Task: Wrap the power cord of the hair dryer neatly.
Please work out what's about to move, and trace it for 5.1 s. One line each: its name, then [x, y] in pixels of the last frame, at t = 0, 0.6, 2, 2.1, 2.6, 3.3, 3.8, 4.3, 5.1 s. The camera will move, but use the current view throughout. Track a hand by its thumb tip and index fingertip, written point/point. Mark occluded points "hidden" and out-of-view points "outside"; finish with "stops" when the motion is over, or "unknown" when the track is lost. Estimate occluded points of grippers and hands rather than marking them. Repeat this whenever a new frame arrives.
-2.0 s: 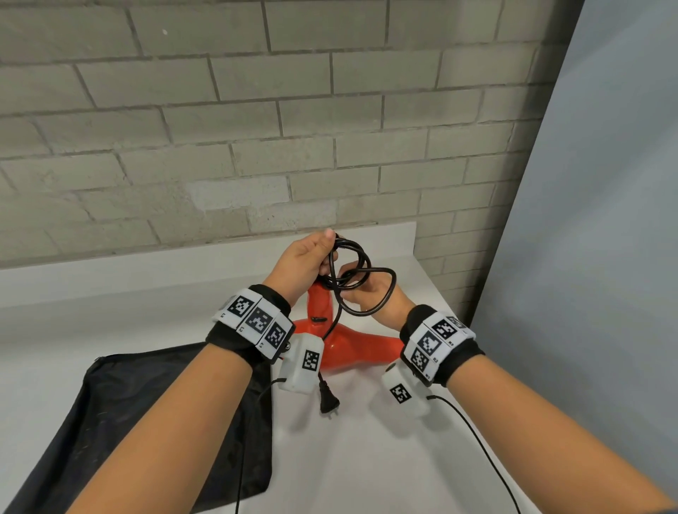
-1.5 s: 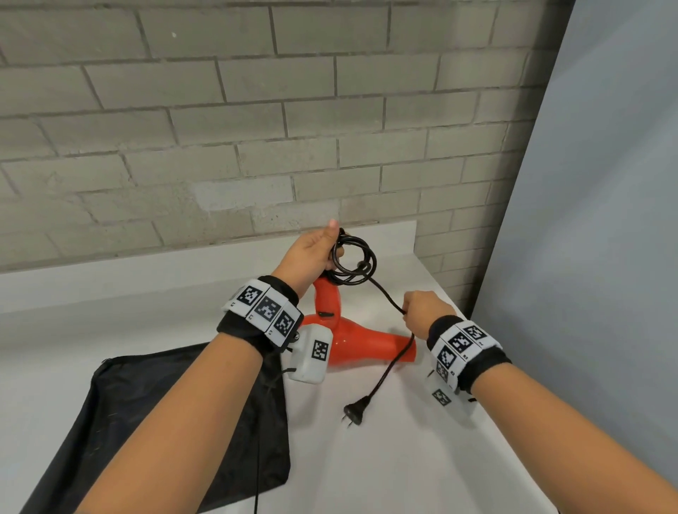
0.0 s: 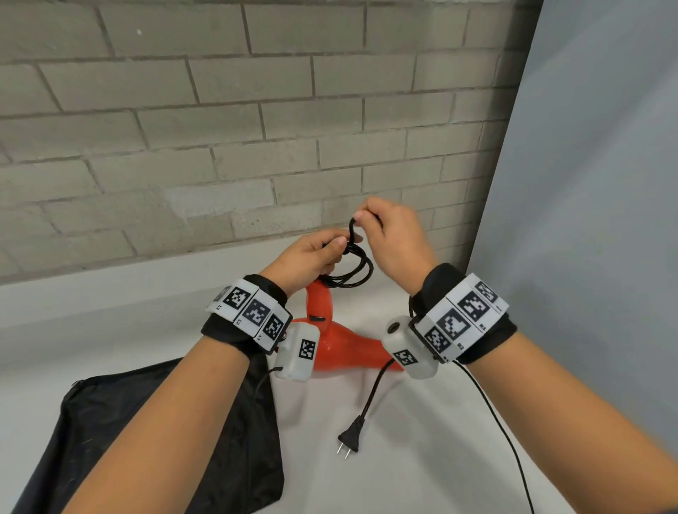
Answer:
left hand: [343, 237]/[361, 234] [338, 231]/[349, 231] [331, 228]/[345, 226] [330, 227]/[345, 225] [333, 229]/[349, 229] [330, 225]/[345, 222] [320, 224]/[335, 219] [324, 227]/[339, 233] [349, 248]/[360, 237]
right hand: [357, 206]/[355, 222] [403, 304]/[427, 285] [390, 267]/[392, 264] [377, 258]/[382, 254] [345, 254]/[344, 231] [386, 331]/[381, 318] [361, 291]/[356, 294] [343, 287]/[329, 288] [364, 216]/[350, 224]

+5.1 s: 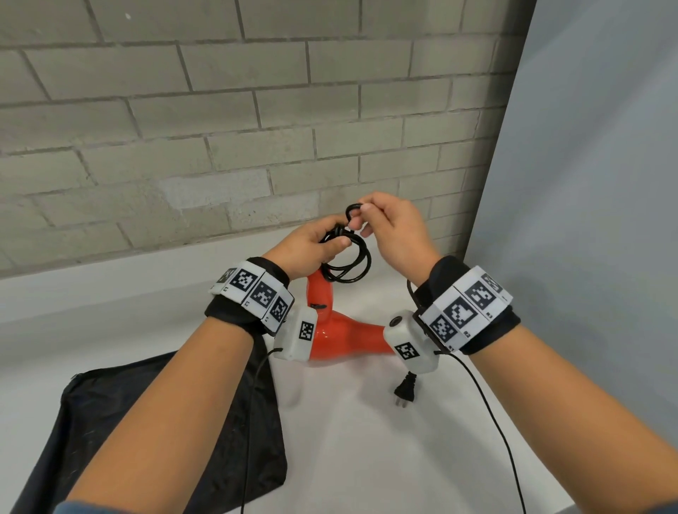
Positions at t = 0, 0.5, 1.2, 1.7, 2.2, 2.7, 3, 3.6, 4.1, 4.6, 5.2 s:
left hand: [348, 236]/[359, 225] [338, 224]/[347, 215] [329, 215]/[338, 208] [339, 217]/[350, 214] [341, 217]/[351, 194] [337, 217]/[356, 207] [336, 218]/[353, 220] [354, 219]/[360, 225] [359, 236]/[367, 221] [340, 219]/[349, 212] [337, 218]/[348, 213]
right hand: [363, 203]/[349, 212] [400, 352]/[418, 352] [400, 251]/[397, 243] [346, 239]/[357, 232] [377, 272]/[376, 281] [375, 292]/[362, 268] [352, 276]/[341, 280] [385, 238]/[381, 254] [380, 202]/[372, 219] [413, 307]/[406, 292] [390, 265]/[397, 254]

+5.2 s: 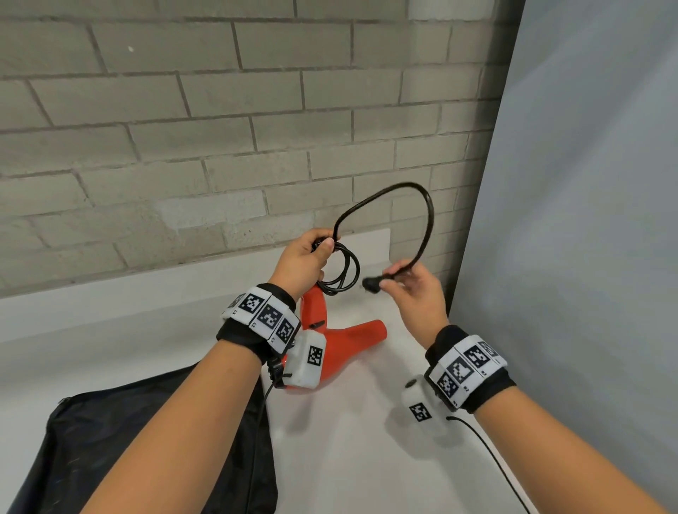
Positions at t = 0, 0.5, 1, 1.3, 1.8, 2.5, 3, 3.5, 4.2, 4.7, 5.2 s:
left hand: [329, 239]/[340, 234] [327, 236]/[337, 238] [340, 246]/[351, 241] [333, 242]/[346, 227] [329, 241]/[344, 247] [353, 256]/[361, 245] [354, 261]/[366, 251] [352, 260]/[364, 254] [345, 249]/[355, 245] [343, 247]/[353, 242] [343, 253]/[349, 250]
right hand: [382, 285]/[387, 275] [340, 264]/[355, 262] [349, 265]/[357, 250] [345, 279]/[343, 282] [384, 325]/[371, 315] [391, 230]/[382, 243] [373, 235]/[364, 246] [393, 276]/[382, 274] [419, 273]/[418, 268] [350, 272]/[359, 270] [352, 281]/[354, 284]

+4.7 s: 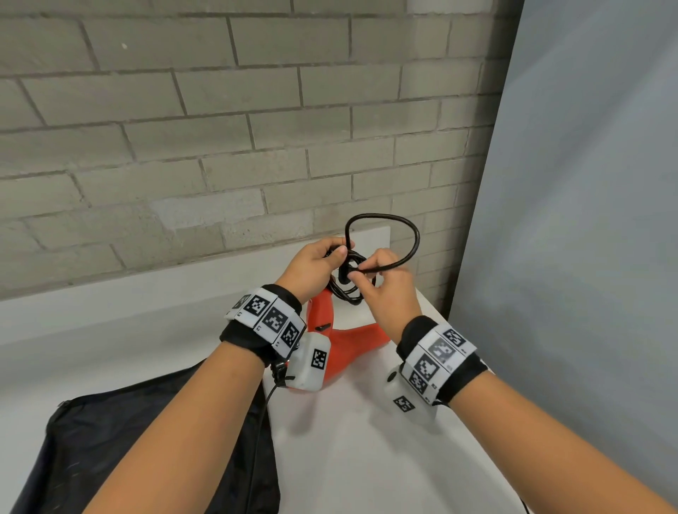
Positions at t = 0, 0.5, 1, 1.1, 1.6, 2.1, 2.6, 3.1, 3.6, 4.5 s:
left hand: [343, 246]/[354, 241] [344, 252]/[350, 249] [343, 244]/[358, 252] [343, 246]/[356, 252] [358, 254]/[362, 256] [362, 265]/[373, 247] [354, 253]/[364, 247] [348, 243]/[357, 239] [343, 239]/[353, 239] [338, 246]/[354, 242]
right hand: [350, 271]/[360, 269] [353, 280]/[355, 284] [408, 336]/[412, 335] [394, 331]/[399, 329] [379, 273]/[374, 286] [384, 230]/[376, 235] [392, 252]/[386, 255] [415, 273]/[409, 276] [356, 264]/[365, 265] [380, 306]/[378, 318]

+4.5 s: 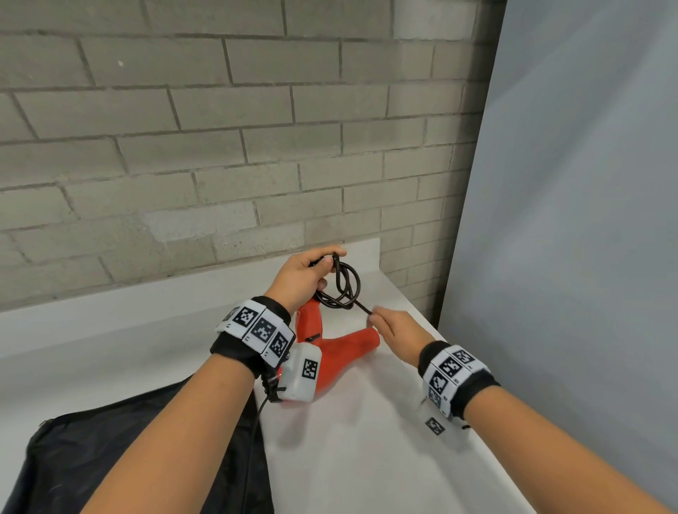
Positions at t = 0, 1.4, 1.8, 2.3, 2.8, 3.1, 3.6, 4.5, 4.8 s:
left hand: [331, 257]/[346, 254] [351, 276]/[368, 270] [355, 264]/[362, 272] [347, 260]/[355, 260] [339, 252]/[347, 255] [346, 251]/[356, 258] [357, 266]/[369, 266] [367, 280]/[374, 267] [350, 267]/[357, 259]
right hand: [372, 316]/[370, 328] [389, 210]/[380, 217] [409, 231]/[400, 238] [365, 247]/[353, 251] [401, 287]/[395, 289] [361, 278]/[363, 274] [355, 285]/[348, 264] [403, 239]/[393, 239] [399, 253]/[388, 255]

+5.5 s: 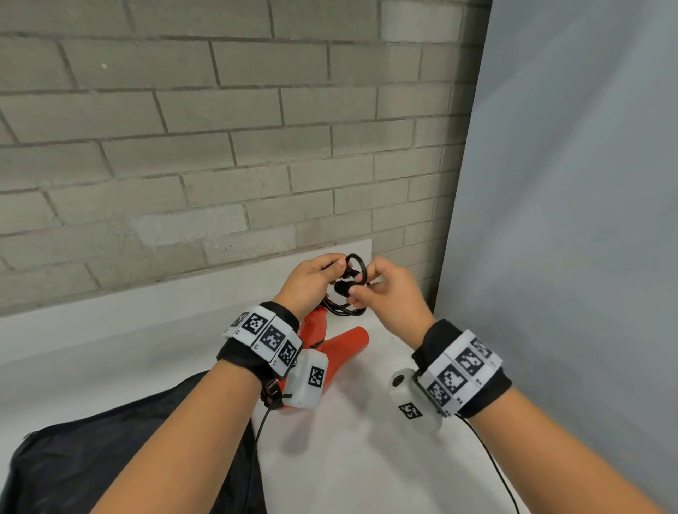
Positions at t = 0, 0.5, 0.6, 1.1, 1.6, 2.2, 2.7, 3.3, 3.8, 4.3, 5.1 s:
red hair dryer with black power cord: [327, 351] [327, 352] [328, 351] [328, 347] [330, 353] [325, 345] [325, 345] [325, 345] [320, 344] [315, 347] [308, 351]
left hand: [343, 259]/[356, 261] [354, 274]/[366, 271] [354, 271]/[365, 272] [364, 275]/[361, 270] [374, 288]/[380, 273] [353, 262]/[360, 257] [348, 263]/[364, 263] [355, 263]/[370, 266] [369, 279]/[371, 266] [367, 286]/[372, 282] [357, 299]/[363, 280]
right hand: [352, 288]/[360, 287] [354, 293]/[334, 268] [347, 292]/[333, 273] [373, 292]/[368, 298] [387, 261]/[385, 260] [371, 307]/[359, 270] [365, 304]/[351, 289] [364, 306]/[360, 302] [356, 297]/[369, 275] [350, 302]/[348, 279] [379, 293]/[369, 277]

